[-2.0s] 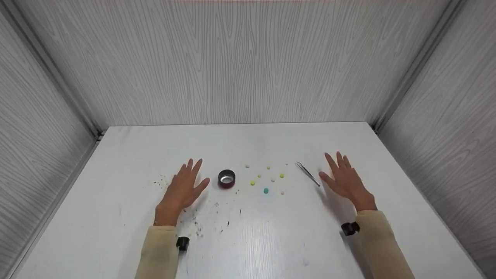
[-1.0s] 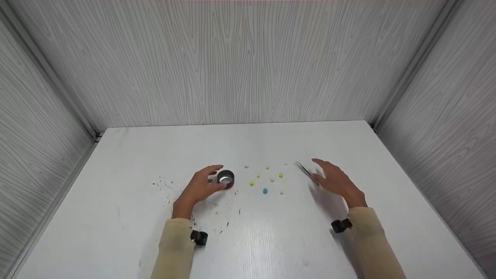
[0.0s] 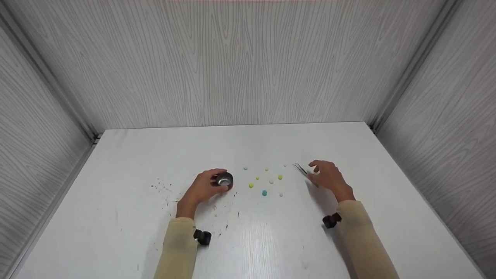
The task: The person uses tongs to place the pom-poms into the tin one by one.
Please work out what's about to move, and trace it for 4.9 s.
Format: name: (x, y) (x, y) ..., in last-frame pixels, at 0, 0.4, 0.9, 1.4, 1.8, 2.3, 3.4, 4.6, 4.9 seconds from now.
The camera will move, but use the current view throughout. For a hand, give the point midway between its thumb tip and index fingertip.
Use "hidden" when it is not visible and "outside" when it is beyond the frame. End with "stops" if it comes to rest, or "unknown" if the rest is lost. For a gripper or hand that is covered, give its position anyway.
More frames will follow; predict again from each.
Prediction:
metal tweezers: (305, 174) (305, 174) (304, 172) (303, 170) (304, 169) (299, 166) (294, 174) (293, 173) (288, 172)
right hand: (305, 166) (304, 166) (302, 168) (303, 168) (303, 167) (297, 165) (289, 170) (288, 170) (283, 170)

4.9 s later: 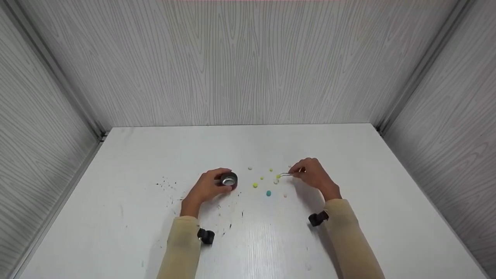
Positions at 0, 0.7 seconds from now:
metal tweezers: (293, 173) (274, 171)
yellow pom-pom: (278, 177) (260, 175)
right hand: (288, 170) (270, 168)

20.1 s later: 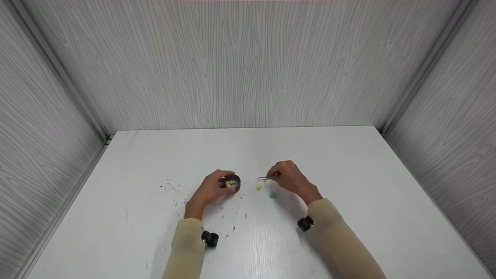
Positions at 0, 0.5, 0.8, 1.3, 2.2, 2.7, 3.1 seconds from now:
yellow pom-pom: (258, 188) (258, 188) (258, 188) (258, 187) (257, 185) (254, 181) (249, 180)

